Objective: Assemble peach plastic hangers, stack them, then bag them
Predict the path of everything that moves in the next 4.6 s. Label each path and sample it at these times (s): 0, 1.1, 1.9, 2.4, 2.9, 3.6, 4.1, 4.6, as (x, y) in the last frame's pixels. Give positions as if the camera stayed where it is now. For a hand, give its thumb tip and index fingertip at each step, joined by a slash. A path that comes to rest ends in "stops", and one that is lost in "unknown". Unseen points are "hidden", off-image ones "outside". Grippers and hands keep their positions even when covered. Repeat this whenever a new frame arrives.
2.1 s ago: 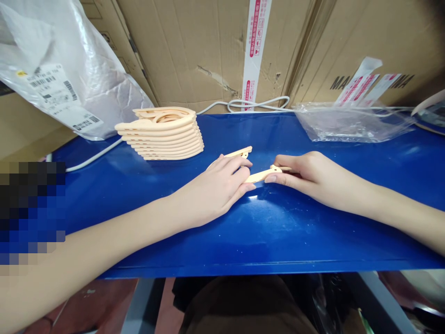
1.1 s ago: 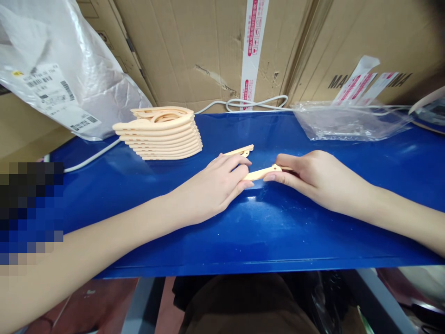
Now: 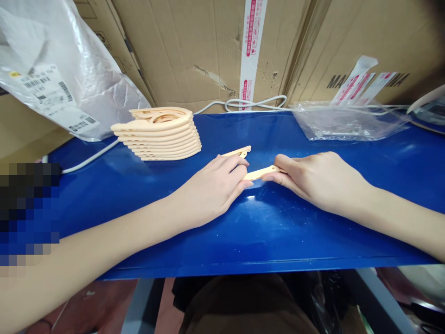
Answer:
peach folding plastic hanger: (247, 168) (244, 170) (244, 172) (244, 181) (239, 184) (238, 185) stops
left hand: (252, 182)/(249, 180) (250, 181)/(239, 182) (252, 185)/(243, 184) (236, 178)/(240, 182) (234, 175)/(235, 177) (237, 177)/(235, 170) stops
right hand: (265, 178)/(282, 177) (263, 177)/(279, 180) (264, 185)/(274, 185) (267, 211)/(273, 203) (279, 209)/(271, 211) (275, 218)/(257, 203) (272, 223)/(251, 191) (272, 223)/(250, 206)

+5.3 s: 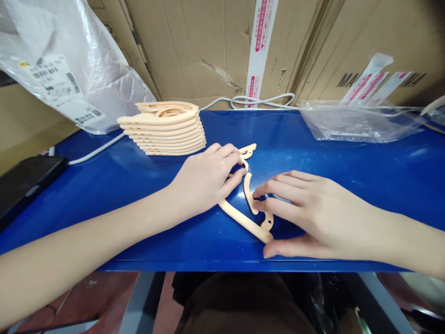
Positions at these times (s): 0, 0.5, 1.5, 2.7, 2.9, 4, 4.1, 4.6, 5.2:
peach folding plastic hanger: (240, 187) (247, 180) (251, 177) (257, 175) (257, 175) (257, 176) (257, 176) (257, 175) (255, 170)
left hand: (243, 170)/(242, 167) (224, 166)/(238, 162) (227, 173)/(241, 163) (240, 179)/(249, 169) (233, 177)/(253, 166) (233, 178)/(255, 166) (234, 178)/(257, 165) (236, 180)/(253, 168) (248, 185)/(257, 165)
right hand: (265, 254)/(260, 217) (286, 199)/(265, 189) (287, 188)/(273, 189) (289, 177)/(273, 184) (289, 177)/(271, 180) (286, 177)/(272, 178) (286, 177)/(272, 177) (282, 173)/(273, 168) (273, 183)/(267, 171)

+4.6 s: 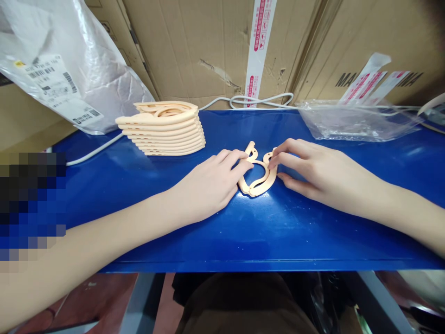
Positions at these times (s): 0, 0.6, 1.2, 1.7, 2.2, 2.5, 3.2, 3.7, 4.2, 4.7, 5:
peach folding plastic hanger: (257, 174) (255, 170) (261, 184) (254, 185) (251, 180) (258, 183) (263, 179) (263, 183) (157, 70) (163, 96) (165, 102)
left hand: (236, 180)/(253, 168) (247, 185)/(256, 165) (262, 210)/(258, 165) (266, 212)/(259, 170) (263, 204)/(258, 167) (266, 212)/(265, 164) (267, 212)/(273, 152) (265, 210)/(272, 158) (174, 103)/(170, 47) (171, 115)/(176, 85) (172, 118)/(178, 94)
right hand: (281, 172)/(272, 167) (272, 183)/(267, 171) (273, 214)/(276, 190) (278, 197)/(275, 192) (274, 189)/(272, 185) (271, 178)/(274, 172) (272, 175)/(280, 187) (283, 152)/(277, 163) (274, 172)/(267, 158) stops

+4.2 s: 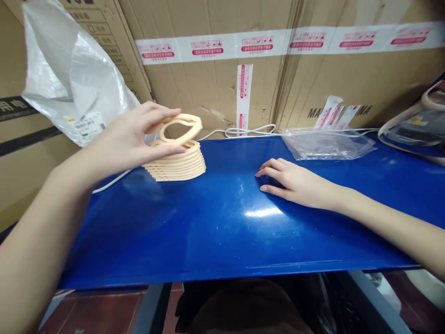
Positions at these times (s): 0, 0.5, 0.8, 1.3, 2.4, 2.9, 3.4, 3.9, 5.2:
peach folding plastic hanger: (175, 129) (176, 140) (177, 142) (173, 143) stops
left hand: (187, 149)/(184, 115) (182, 154)/(185, 131) (182, 155)/(185, 135) (158, 158)/(165, 130) (149, 162)/(156, 139) (147, 156)/(154, 135) (146, 150)/(153, 136) (158, 146)/(156, 143) (158, 144)/(156, 142)

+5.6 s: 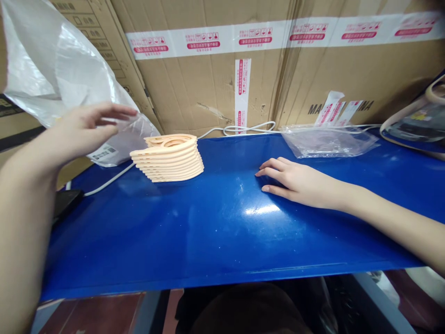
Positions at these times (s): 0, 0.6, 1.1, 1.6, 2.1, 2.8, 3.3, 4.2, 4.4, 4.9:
clear plastic bag: (326, 142) (326, 142) (326, 142) (319, 142) (293, 142) (261, 177) (269, 171) (254, 179) (257, 182) (266, 187)
right hand: (264, 190)/(256, 178) (257, 180)/(250, 171) (267, 178)/(256, 166) (296, 154)/(300, 145) (299, 144)/(291, 140) (274, 200)/(269, 200) (293, 172)/(296, 179) (277, 200)/(263, 183) (278, 168)/(268, 167) (286, 170)/(285, 164)

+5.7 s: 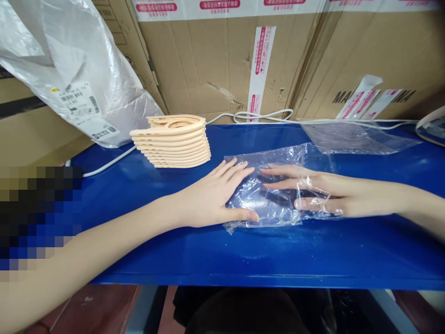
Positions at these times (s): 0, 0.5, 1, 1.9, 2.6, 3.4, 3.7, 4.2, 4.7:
clear plastic bag: (282, 186) (284, 190) (288, 196) (283, 189) (278, 189) stops
left hand: (259, 220)/(253, 169) (260, 224)/(257, 167) (264, 233)/(262, 161) unknown
right hand: (298, 209)/(266, 187) (292, 204)/(265, 172) (285, 223)/(259, 176) (308, 143)/(299, 156) (296, 157)/(305, 156) (291, 156)/(297, 164) stops

